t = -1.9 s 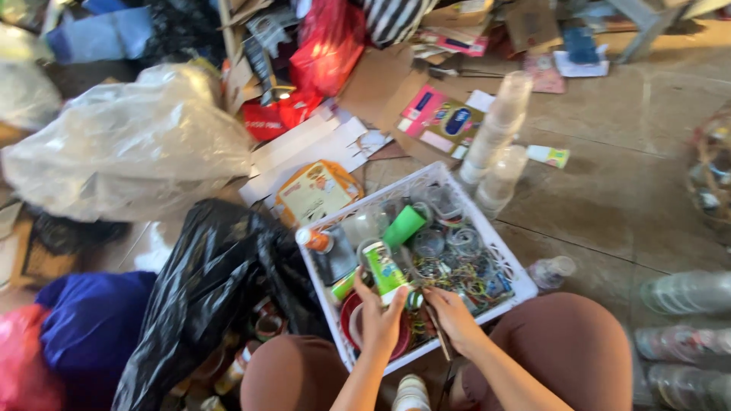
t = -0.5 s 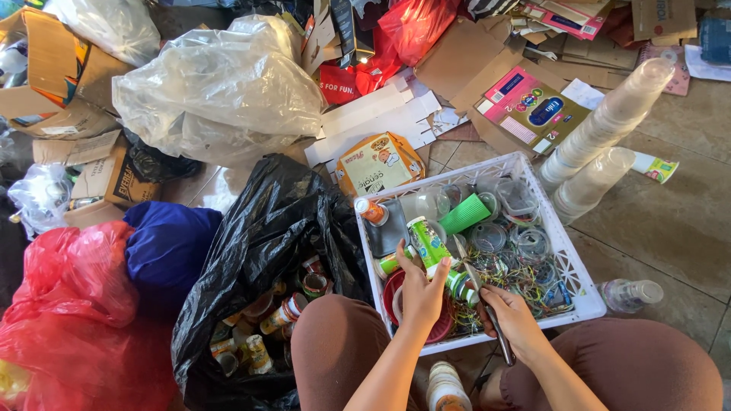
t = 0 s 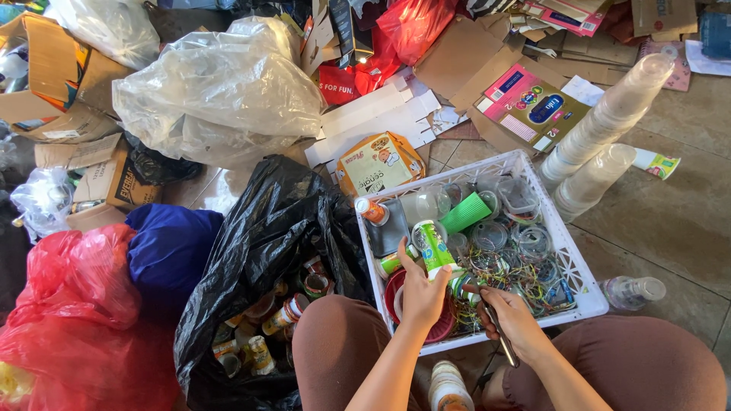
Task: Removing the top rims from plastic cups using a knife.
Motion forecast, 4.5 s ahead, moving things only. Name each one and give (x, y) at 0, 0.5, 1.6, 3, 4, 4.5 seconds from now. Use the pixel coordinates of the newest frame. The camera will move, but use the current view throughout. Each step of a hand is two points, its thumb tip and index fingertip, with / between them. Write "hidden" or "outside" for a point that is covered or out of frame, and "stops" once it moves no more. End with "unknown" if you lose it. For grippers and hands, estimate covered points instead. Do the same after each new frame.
green and white printed plastic cup: (435, 250) (436, 250) (451, 254) (455, 255) (429, 244) (425, 243)
knife with dark handle: (489, 308) (488, 312) (493, 314) (495, 307) (482, 297) (482, 293)
left hand: (444, 268)/(404, 239) (451, 270)/(406, 238) (467, 282)/(421, 238) (473, 283)/(429, 238) (453, 264)/(401, 234) (444, 262)/(397, 234)
right hand: (486, 291)/(463, 290) (485, 292)/(461, 289) (488, 287)/(484, 308) (495, 281)/(487, 297) (485, 290)/(468, 285) (485, 290)/(471, 287)

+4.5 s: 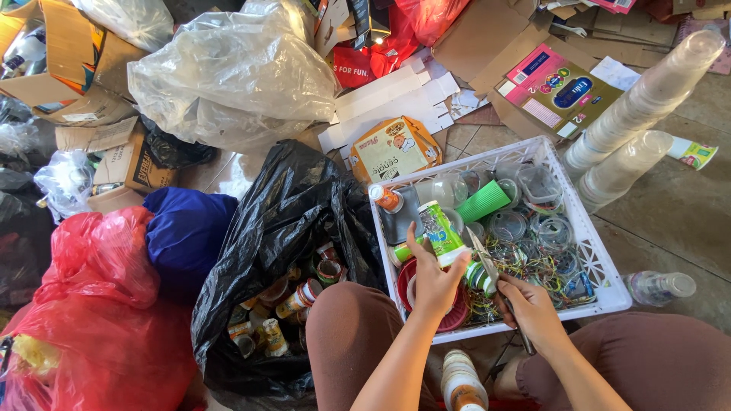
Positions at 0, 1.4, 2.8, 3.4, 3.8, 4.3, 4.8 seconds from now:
green and white printed plastic cup: (442, 234) (448, 238) (470, 243) (460, 230) (445, 226) (452, 227) (471, 235)
knife with dark handle: (499, 287) (499, 287) (513, 281) (503, 282) (496, 284) (499, 282) (508, 281)
left hand: (462, 254)/(413, 223) (473, 267)/(423, 226) (491, 278)/(442, 224) (478, 263)/(424, 224) (468, 253)/(413, 225) (460, 258)/(425, 224) (476, 271)/(437, 226)
right hand: (503, 284)/(488, 280) (502, 284)/(486, 280) (517, 276)/(502, 278) (507, 279)/(491, 277) (499, 283)/(487, 277) (504, 281)/(488, 273) (512, 278)/(499, 271)

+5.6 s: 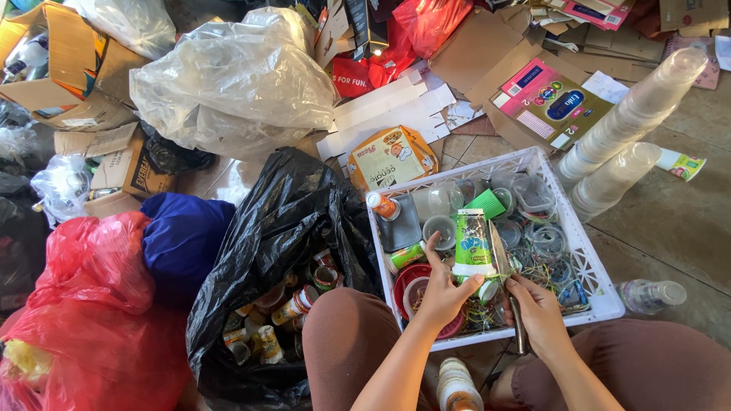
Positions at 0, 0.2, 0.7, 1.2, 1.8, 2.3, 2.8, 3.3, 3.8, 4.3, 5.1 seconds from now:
green and white printed plastic cup: (473, 242) (473, 241) (459, 233) (440, 228) (429, 230) (456, 242) (471, 252) (474, 252) (472, 249) (473, 249) (479, 250)
knife with dark handle: (509, 285) (509, 286) (502, 289) (496, 289) (494, 290) (501, 289) (507, 288) (508, 289) (509, 289) (511, 284) (512, 282)
left hand: (478, 276)/(438, 233) (477, 277)/(438, 233) (469, 267)/(426, 229) (456, 258)/(413, 228) (453, 257)/(405, 231) (475, 277)/(426, 228) (487, 291)/(439, 232) (491, 289)/(436, 233) (491, 285)/(437, 233) (489, 290)/(452, 232) (490, 287)/(448, 234)
right hand: (512, 281)/(500, 284) (512, 282)/(499, 284) (506, 286)/(490, 281) (499, 289)/(489, 281) (498, 291)/(490, 281) (506, 286)/(497, 277) (511, 284)/(499, 277) (512, 283)/(498, 280) (511, 282)/(499, 279) (517, 282)/(505, 275) (517, 279)/(506, 283)

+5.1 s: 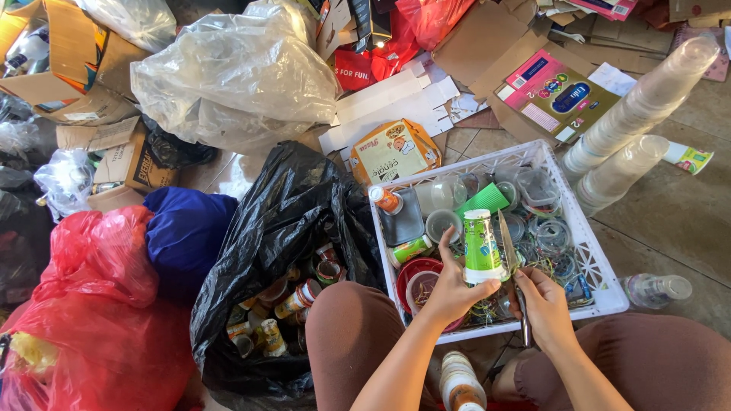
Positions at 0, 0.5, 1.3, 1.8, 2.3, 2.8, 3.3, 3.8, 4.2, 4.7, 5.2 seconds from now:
green and white printed plastic cup: (482, 245) (480, 243) (459, 234) (453, 231) (475, 251) (490, 270) (491, 263) (486, 252) (470, 245) stops
knife with dark handle: (515, 277) (513, 280) (510, 285) (510, 281) (513, 278) (518, 275) (518, 274) (514, 267) (507, 260) (507, 263) (496, 270)
left hand: (493, 283)/(451, 229) (491, 279)/(447, 229) (479, 265)/(427, 224) (477, 264)/(421, 223) (496, 285)/(434, 223) (505, 298)/(457, 229) (500, 293)/(455, 227) (503, 285)/(448, 226) (486, 284)/(439, 223) stops
right hand: (519, 274)/(508, 278) (518, 275)/(509, 285) (512, 280)/(503, 285) (513, 279)/(505, 284) (518, 276)/(510, 283) (518, 273)/(511, 273) (518, 270)/(510, 273) (513, 268)/(506, 269) (501, 263)/(501, 272) (503, 265)/(503, 275) (497, 269)/(488, 267)

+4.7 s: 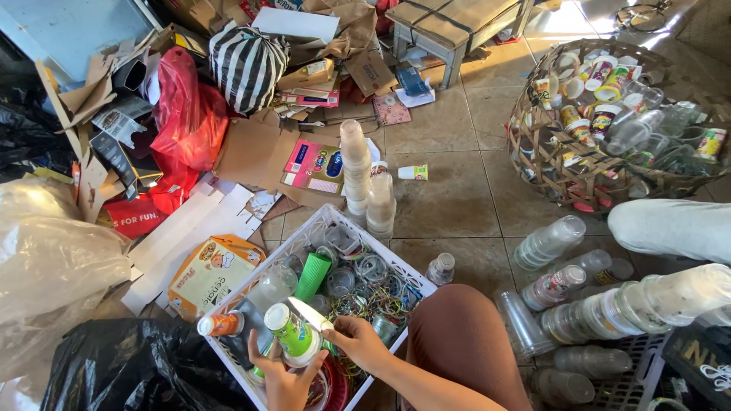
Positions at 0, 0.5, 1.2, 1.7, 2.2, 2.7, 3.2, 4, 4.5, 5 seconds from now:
green and white printed plastic cup: (291, 332) (287, 333) (272, 338) (243, 354) (284, 336) (309, 351) (309, 356) (305, 352) (300, 345) (313, 342)
knife with dark handle: (328, 329) (327, 339) (338, 342) (343, 347) (346, 336) (358, 346) (352, 337) (348, 339) (349, 341) (353, 346)
left hand: (323, 359)/(257, 333) (317, 360)/(257, 332) (305, 358)/(241, 347) (263, 363)/(228, 364) (309, 358)/(252, 350) (336, 384)/(274, 333) (337, 384)/(303, 335) (336, 379)/(303, 334) (329, 374)/(284, 328) (336, 372)/(285, 328)
right hand: (326, 333)/(332, 341) (326, 338)/(320, 341) (335, 338)/(338, 348) (336, 342)/(330, 324) (350, 335)/(341, 339) (356, 323)/(341, 338) (353, 324)/(344, 338) (345, 330)/(336, 344) (344, 331)/(340, 348) (344, 330)/(335, 343)

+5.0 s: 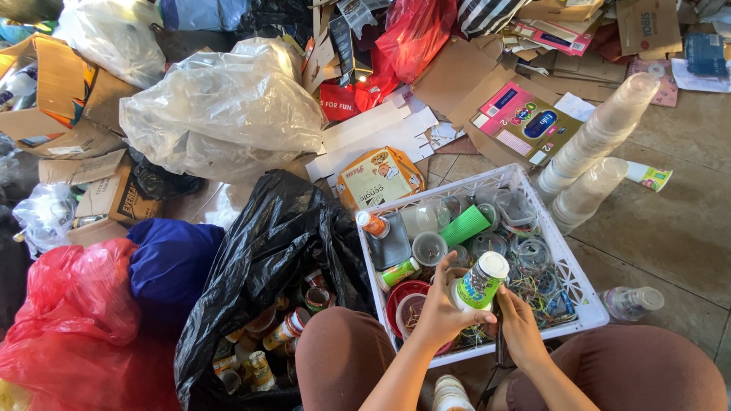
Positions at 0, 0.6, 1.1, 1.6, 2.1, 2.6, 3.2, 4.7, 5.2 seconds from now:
green and white printed plastic cup: (481, 282) (459, 270) (459, 269) (445, 262) (433, 255) (423, 250) (420, 252) (464, 282) (461, 285)
knife with dark handle: (500, 308) (487, 298) (489, 295) (478, 298) (478, 294) (478, 298) (474, 296) (503, 309) (499, 319)
left hand: (494, 322)/(457, 254) (483, 309)/(432, 247) (478, 310)/(432, 245) (467, 297)/(424, 242) (448, 288)/(411, 239) (429, 276)/(401, 238) (430, 268)/(405, 237) (484, 298)/(455, 257) (478, 300)/(452, 259)
right hand: (501, 289)/(483, 294) (498, 290)/(480, 308) (500, 287)/(482, 306) (486, 291)/(475, 312) (485, 293)/(472, 296) (485, 298)/(475, 306) (482, 299)/(473, 310) (487, 298)/(484, 298) (484, 297)/(480, 296)

